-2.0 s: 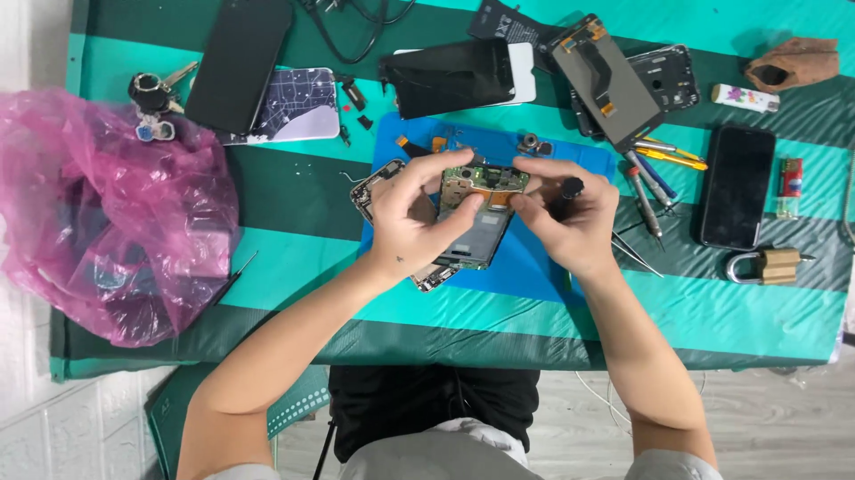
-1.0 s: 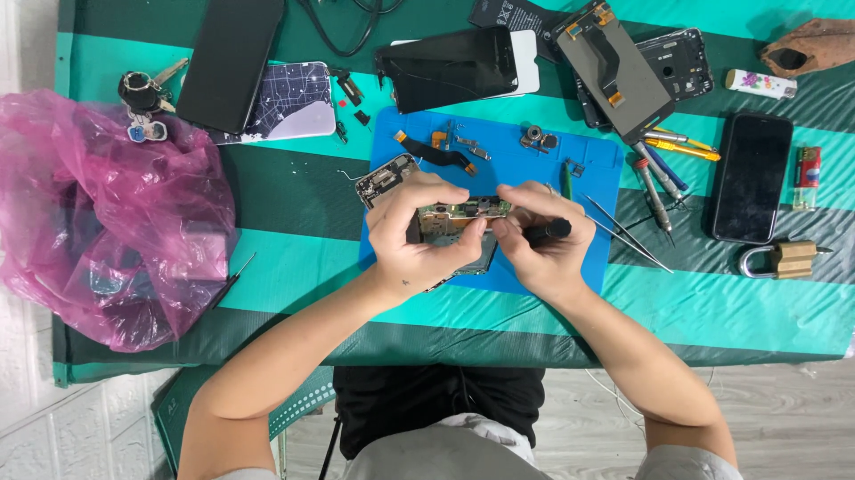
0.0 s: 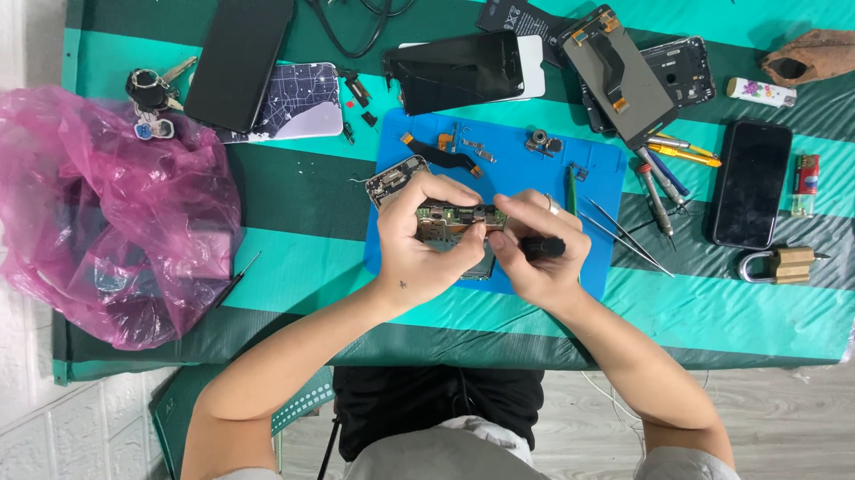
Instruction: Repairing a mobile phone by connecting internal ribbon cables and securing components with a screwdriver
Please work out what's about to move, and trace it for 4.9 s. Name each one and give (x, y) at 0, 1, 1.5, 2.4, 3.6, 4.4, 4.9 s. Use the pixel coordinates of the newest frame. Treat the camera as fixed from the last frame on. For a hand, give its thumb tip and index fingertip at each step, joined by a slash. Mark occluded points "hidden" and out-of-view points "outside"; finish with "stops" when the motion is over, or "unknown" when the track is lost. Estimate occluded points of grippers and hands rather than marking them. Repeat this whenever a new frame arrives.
open phone chassis with green circuit board: (457, 233) (478, 231) (480, 233) (481, 237) (482, 240) (470, 241) (472, 237)
black precision screwdriver: (538, 247) (554, 215) (552, 215) (552, 217) (559, 226) (559, 220) (562, 214)
left hand: (477, 217)/(471, 204) (489, 216)/(494, 189) (491, 217)/(498, 195) (496, 227)/(508, 209) (471, 214)/(490, 190) (458, 206)/(485, 187) (454, 200)/(478, 185)
right hand: (489, 229)/(493, 200) (509, 213)/(509, 199) (510, 218)/(506, 202) (508, 226)/(507, 212) (506, 224)/(512, 212) (499, 207)/(502, 193) (503, 199)/(502, 184)

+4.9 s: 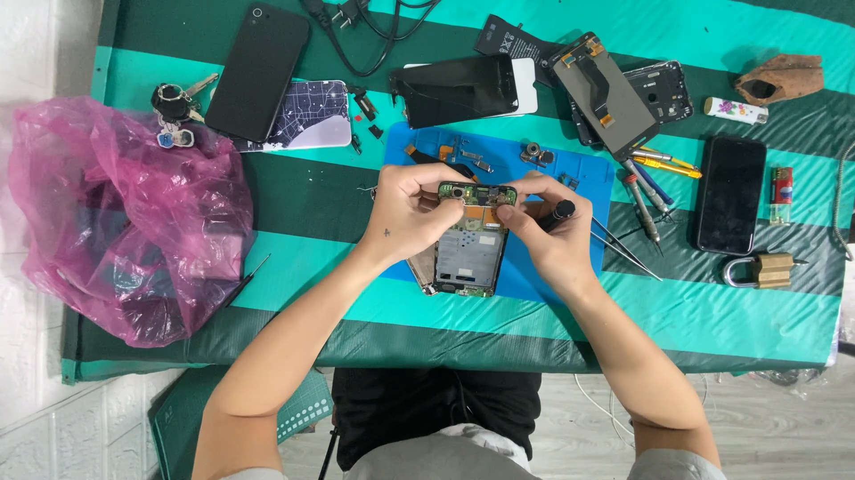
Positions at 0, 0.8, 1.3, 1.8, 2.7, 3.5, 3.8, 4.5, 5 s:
open phone chassis with green circuit board: (472, 240) (470, 246) (469, 247) (475, 232) (512, 249) stops
black precision screwdriver: (554, 217) (535, 231) (532, 233) (555, 204) (618, 156) (577, 164) (563, 155) (578, 155) (578, 156)
left hand: (454, 204)/(477, 190) (458, 213)/(478, 199) (466, 217)/(476, 202) (478, 200)/(481, 180) (486, 249)/(508, 176) (462, 177)/(485, 150) (430, 158)/(437, 163) (441, 243)/(450, 234) (442, 238)/(443, 239)
right hand: (500, 204)/(499, 189) (482, 218)/(485, 207) (479, 226)/(486, 214) (514, 194)/(498, 183) (629, 155)/(619, 125) (587, 156)/(567, 136) (556, 153)/(553, 147) (565, 154)/(561, 146) (565, 153)/(561, 145)

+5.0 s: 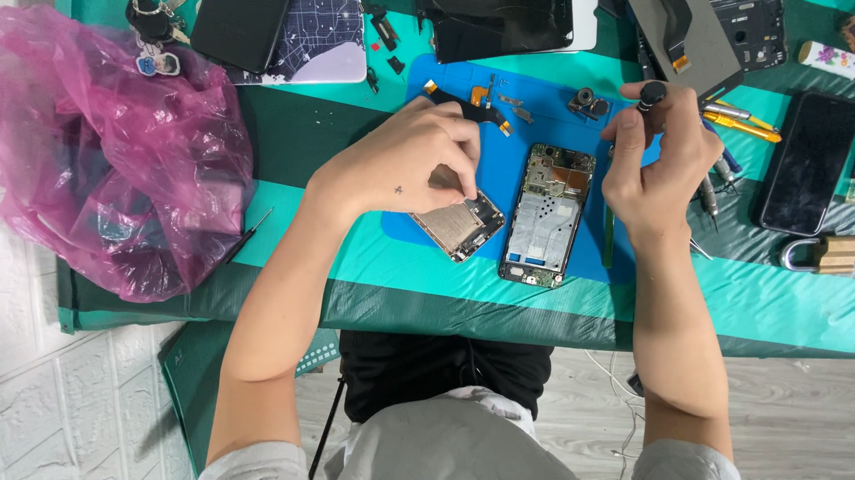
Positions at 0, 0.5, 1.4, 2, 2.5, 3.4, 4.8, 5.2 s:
black precision screwdriver: (647, 112) (644, 112) (499, 186) (493, 186) (485, 187) hidden (489, 181) (491, 180)
left hand: (467, 202)/(468, 205) (465, 204)/(453, 208) (460, 214)/(446, 208) (456, 219)/(449, 192) (458, 218)/(453, 189) (464, 220)/(449, 182) (456, 217)/(449, 189) (455, 213)/(452, 186)
right hand: (631, 108)/(625, 97) (628, 108)/(624, 99) (480, 190)/(500, 163) (472, 187)/(489, 158) (474, 188)/(475, 170) (443, 212)/(446, 196) (467, 198)/(464, 189) (476, 196)/(469, 185)

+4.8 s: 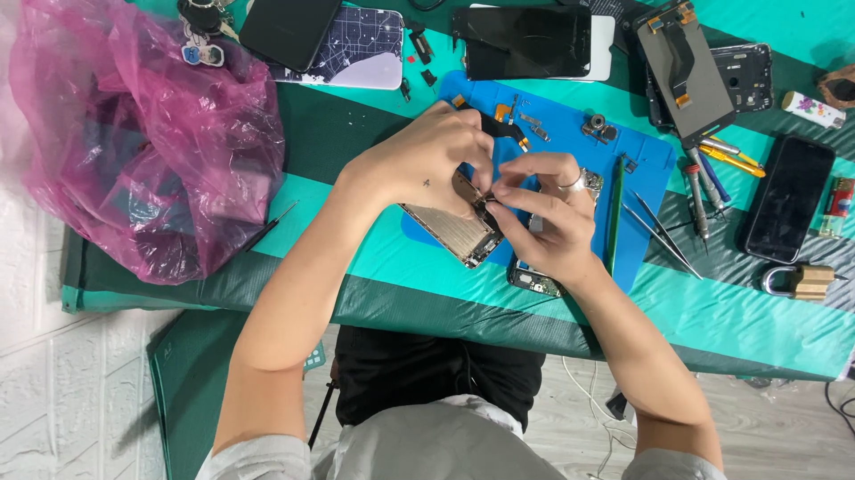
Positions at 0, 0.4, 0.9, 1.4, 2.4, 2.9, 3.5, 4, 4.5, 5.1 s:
black precision screwdriver: (518, 187) (521, 186) (525, 186) (503, 191) (538, 185) (548, 181) (531, 188) (539, 184) (554, 171) (558, 174)
left hand: (476, 221)/(473, 194) (475, 218)/(475, 192) (473, 218)/(472, 195) (466, 197)/(467, 189) (495, 199)/(496, 201) (482, 191)/(484, 203) (475, 216)/(477, 197) (478, 219)/(474, 200) (477, 219)/(476, 205) (480, 217)/(471, 209)
right hand: (494, 202)/(496, 192) (504, 200)/(501, 188) (494, 198)/(494, 192) (491, 192)/(497, 178) (514, 195)/(545, 168) (527, 186)/(564, 155) (517, 191)/(535, 167) (518, 185)/(535, 163) (554, 161)/(586, 137) (556, 161)/(580, 137)

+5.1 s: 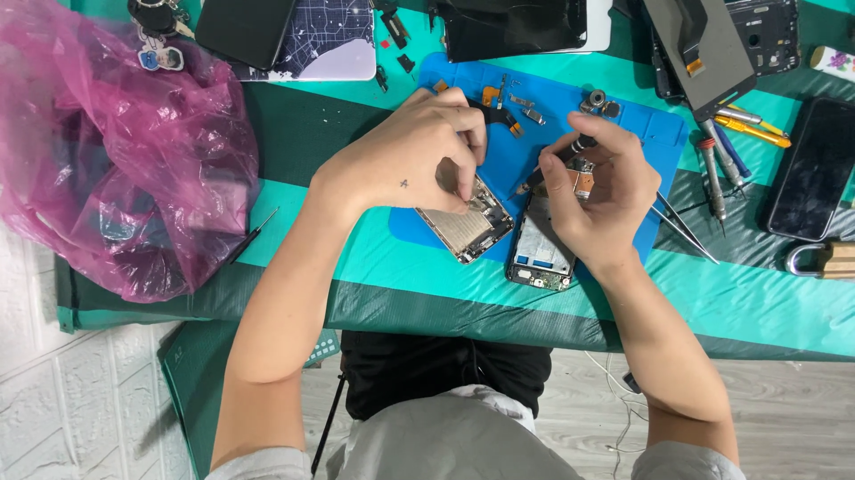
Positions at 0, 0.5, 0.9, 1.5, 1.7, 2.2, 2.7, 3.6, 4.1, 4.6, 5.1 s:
black precision screwdriver: (552, 164) (554, 162) (600, 139) (605, 143) (615, 146) (624, 149) (654, 153) (645, 172) (629, 176) (627, 148) (645, 135)
left hand: (470, 213)/(460, 206) (464, 194)/(471, 192) (553, 197)/(563, 168) (573, 196)/(581, 199) (569, 214)/(567, 200) (563, 213)/(564, 202) (564, 186)/(567, 183) (552, 172)/(548, 171) (547, 166)/(549, 173) (543, 154)/(549, 157) (551, 164)/(552, 157)
right hand: (549, 150)/(573, 122) (544, 152)/(571, 121) (619, 113)/(633, 79) (626, 126)/(646, 84) (638, 124)/(656, 78) (649, 128)/(672, 81) (679, 134)/(737, 97) (646, 166)/(722, 162) (604, 169)/(687, 163) (579, 158)/(711, 106) (588, 140)/(723, 86)

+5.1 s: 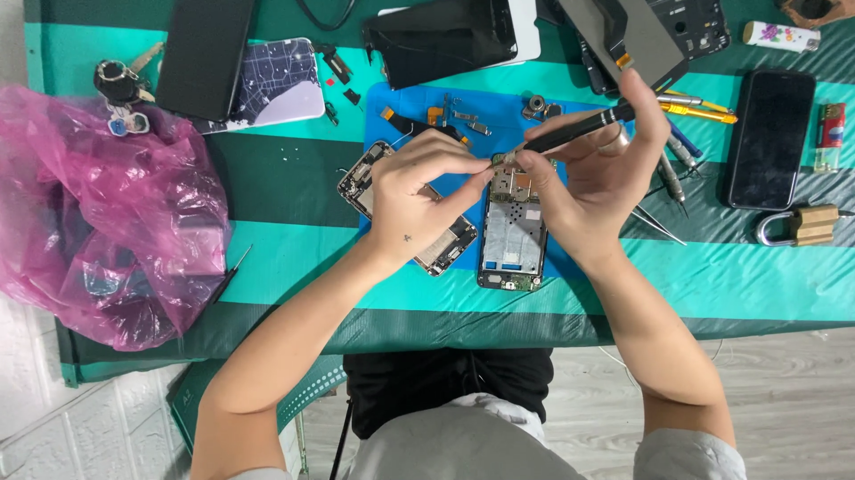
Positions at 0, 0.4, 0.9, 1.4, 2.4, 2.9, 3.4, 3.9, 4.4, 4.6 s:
black precision screwdriver: (568, 133) (562, 138) (567, 141) (579, 126) (611, 154) (588, 165) (591, 163) (643, 134) (649, 132) (653, 132)
left hand: (491, 172)/(489, 166) (491, 171)/(489, 165) (495, 173)/(492, 168) (501, 180)/(492, 160) (511, 216)/(523, 189) (510, 210)/(516, 202) (510, 208)/(520, 192) (503, 205)/(523, 165) (506, 210)/(514, 149) (506, 208)/(511, 145)
right hand: (522, 145)/(624, 81) (524, 153)/(609, 92) (514, 158)/(609, 100) (530, 145)/(634, 74) (579, 165)/(642, 109) (559, 181)/(612, 123) (567, 173)/(624, 113) (617, 140)/(695, 85) (620, 137)/(699, 82) (625, 137)/(704, 82)

